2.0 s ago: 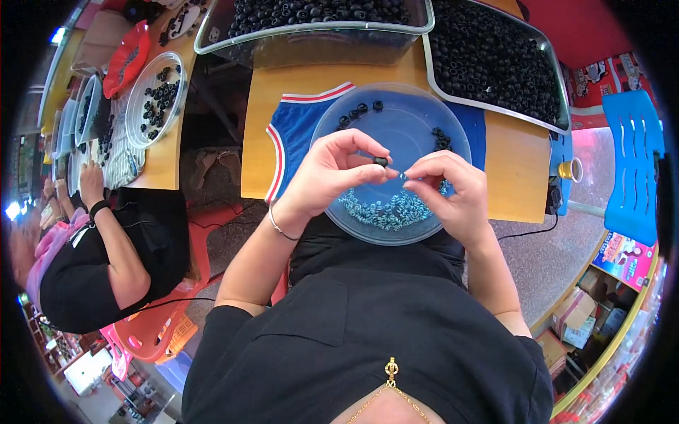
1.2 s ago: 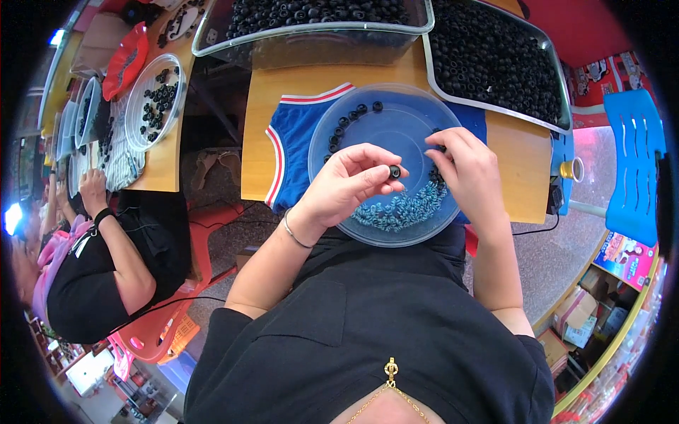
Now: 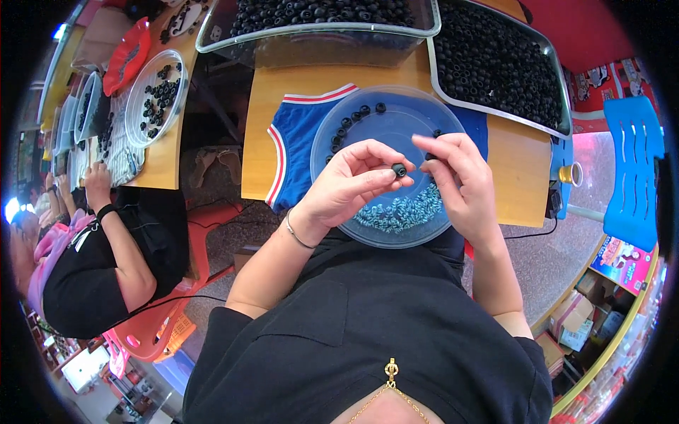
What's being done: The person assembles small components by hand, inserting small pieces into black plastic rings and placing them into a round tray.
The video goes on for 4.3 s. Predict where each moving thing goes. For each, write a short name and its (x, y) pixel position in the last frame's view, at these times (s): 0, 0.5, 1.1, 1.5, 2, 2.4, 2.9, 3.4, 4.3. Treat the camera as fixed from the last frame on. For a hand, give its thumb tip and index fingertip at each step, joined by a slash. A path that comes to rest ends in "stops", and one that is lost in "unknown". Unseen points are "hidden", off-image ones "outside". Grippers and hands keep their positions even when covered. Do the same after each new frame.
black plastic ring: (399, 170) (401, 172) (403, 177) (402, 183) (404, 195) (371, 28) hidden hidden hidden
small black plastic plug: (430, 158) (415, 176) (412, 184) (409, 192) hidden hidden hidden hidden hidden
left hand: (390, 172)/(399, 156) (391, 172)/(401, 155) (393, 176)/(407, 159) (396, 179)/(397, 167) (399, 189)/(398, 151) (366, 34)/(364, 18) (302, 152)/(290, 130) unknown
right hand: (430, 164)/(425, 145) (415, 182)/(421, 169) (410, 189)/(421, 178) (404, 203)/(413, 181) (401, 207)/(407, 187) (438, 185)/(459, 125) (504, 183)/(509, 171) (493, 177)/(498, 171) (490, 179)/(491, 175)

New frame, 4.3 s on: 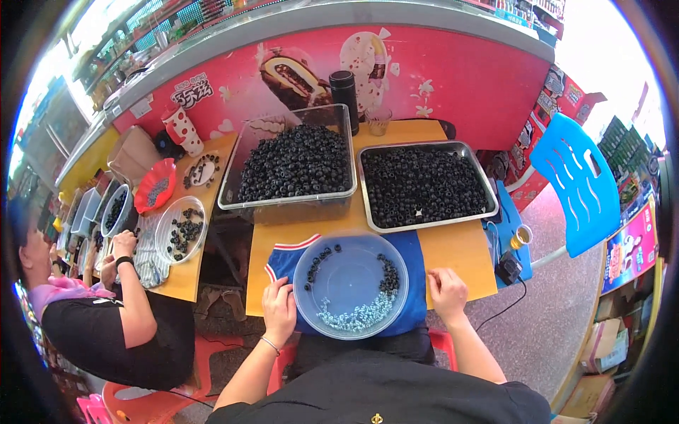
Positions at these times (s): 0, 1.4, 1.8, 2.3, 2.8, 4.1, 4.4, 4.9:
left hand: (296, 292)/(295, 284) (379, 377)/(382, 366) (315, 258)/(316, 249) (324, 260)/(326, 253) (339, 258)/(337, 249) (329, 243)/(332, 237) (332, 247)/(336, 240) (333, 251)/(336, 244)
right hand: (435, 274)/(436, 271) (436, 266)/(437, 262) (420, 246)/(419, 243) (377, 264)/(376, 256) (385, 267)/(381, 262) (352, 283)/(345, 274) (358, 278)/(354, 273) (346, 259)/(348, 252)

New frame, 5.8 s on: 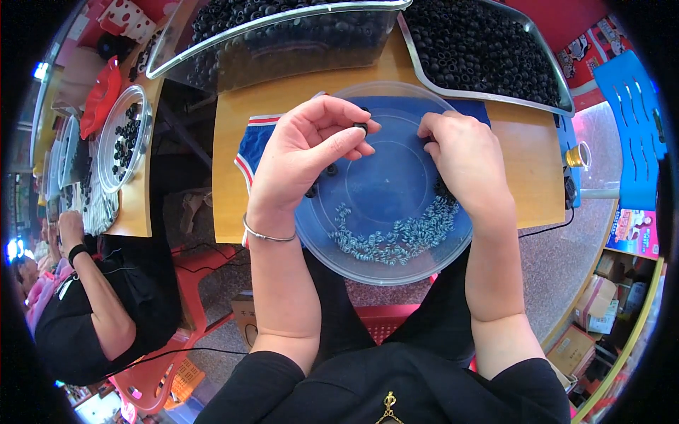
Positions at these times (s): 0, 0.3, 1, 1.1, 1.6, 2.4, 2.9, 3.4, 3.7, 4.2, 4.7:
black plastic ring: (360, 129) (361, 130) (361, 132) (363, 134) (363, 141) (371, 163) (391, 139) hidden hidden hidden hidden
small black plastic plug: hidden (411, 125) (374, 139) (374, 139) (371, 150) hidden hidden hidden hidden hidden hidden
left hand: (360, 128)/(365, 113) (355, 125)/(365, 114) (354, 132)/(358, 112) (355, 133)/(360, 115) (357, 138)/(362, 108) (368, 156)/(368, 99) (377, 167)/(369, 124) (342, 184)/(344, 151) (334, 180)/(344, 145) (330, 163)/(344, 132) (340, 155)/(347, 126)
right hand: (440, 142)/(436, 129) (422, 130)/(422, 121) (384, 144)/(386, 129) (384, 145)/(387, 130) (374, 160)/(378, 134) (380, 180)/(370, 148) (400, 154)/(398, 126) outside (463, 126)/(456, 102) (442, 143)/(439, 141) (433, 148)/(432, 140)

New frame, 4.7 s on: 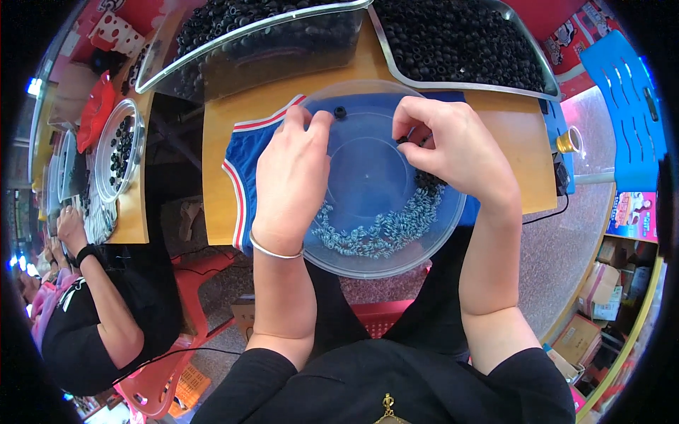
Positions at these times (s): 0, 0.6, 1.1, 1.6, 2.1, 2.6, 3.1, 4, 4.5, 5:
black plastic ring: hidden hidden (337, 121) (338, 117) (337, 118) (343, 125) (349, 133) (343, 127) (343, 131) (345, 143)
small metal spring: hidden hidden hidden hidden hidden (360, 129) (351, 133) (344, 128) hidden hidden
small black plastic plug: (402, 141) (383, 214) (383, 207) (382, 199) (383, 171) (385, 130) (369, 131) (353, 132) (352, 137) (351, 153)
left hand: (324, 153)/(328, 125) (327, 153)/(328, 140) (336, 121)/(342, 111) (339, 124)/(341, 110) (334, 119)/(338, 106) (336, 124)/(343, 108) (342, 128)/(347, 114) (334, 123)/(345, 103) (337, 132)/(341, 112) (334, 136)/(322, 104)
right hand: (411, 141)/(410, 134) (389, 215)/(382, 206) (393, 155)/(394, 143) (386, 199)/(380, 190) (375, 213)/(372, 207) (375, 138)/(372, 127) (365, 137)/(365, 117) (361, 137)/(366, 121) (360, 144)/(363, 129) (349, 165)/(341, 121)

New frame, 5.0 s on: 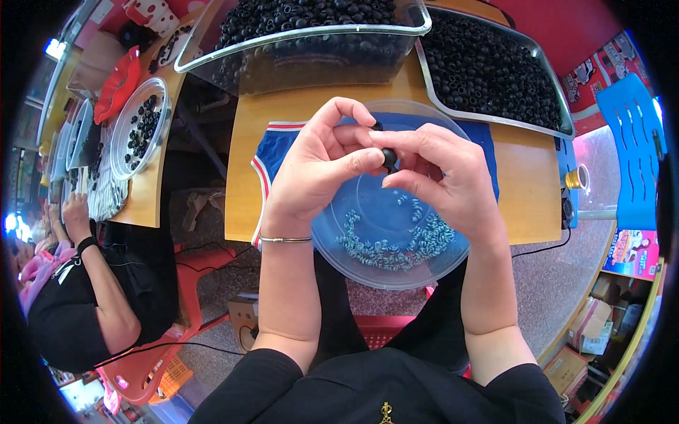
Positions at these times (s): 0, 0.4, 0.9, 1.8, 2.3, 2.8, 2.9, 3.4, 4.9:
black plastic ring: hidden hidden hidden hidden hidden (393, 142) (397, 147) (396, 160) (390, 138)
small metal spring: hidden hidden hidden hidden hidden (414, 141) (416, 143) hidden (391, 137)
left hand: (381, 150)/(369, 118) (384, 163)/(376, 116) (365, 130)/(367, 125) (354, 159)/(346, 138) (356, 165)/(348, 151) (403, 155)/(393, 130) (406, 163)/(392, 136) (410, 175)/(390, 148) (387, 141)/(392, 119)
right hand: (388, 179)/(388, 137) (385, 182)/(391, 155) (426, 171)/(424, 155) (429, 182)/(430, 175) (421, 175)/(417, 167) (425, 146)/(426, 132) (427, 147)/(428, 134) (414, 159)/(416, 151) (430, 158)/(431, 149)

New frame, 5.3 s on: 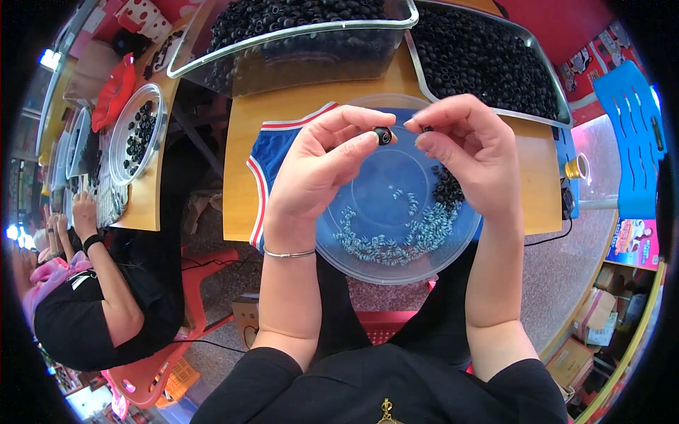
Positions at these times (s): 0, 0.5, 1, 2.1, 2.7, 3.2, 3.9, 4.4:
black plastic ring: (383, 136) (384, 137) (383, 144) (386, 153) hidden hidden hidden hidden
small black plastic plug: (428, 130) (398, 143) (394, 149) (387, 164) hidden hidden hidden hidden
small metal spring: hidden hidden hidden hidden hidden hidden (395, 174) (408, 149)
left hand: (375, 135)/(387, 115) (376, 136)/(380, 122) (378, 138)/(385, 128) (381, 146)/(381, 119) (365, 97)/(361, 75) (352, 145)/(353, 134) (384, 171)/(386, 151) (405, 152)/(408, 137)
right hand: (420, 137)/(418, 115) (404, 147)/(405, 131) (402, 154)/(405, 137) (398, 161)/(394, 111) (441, 142)/(437, 121) (440, 166)/(438, 163) (408, 171)/(407, 165) (422, 147)/(417, 121)

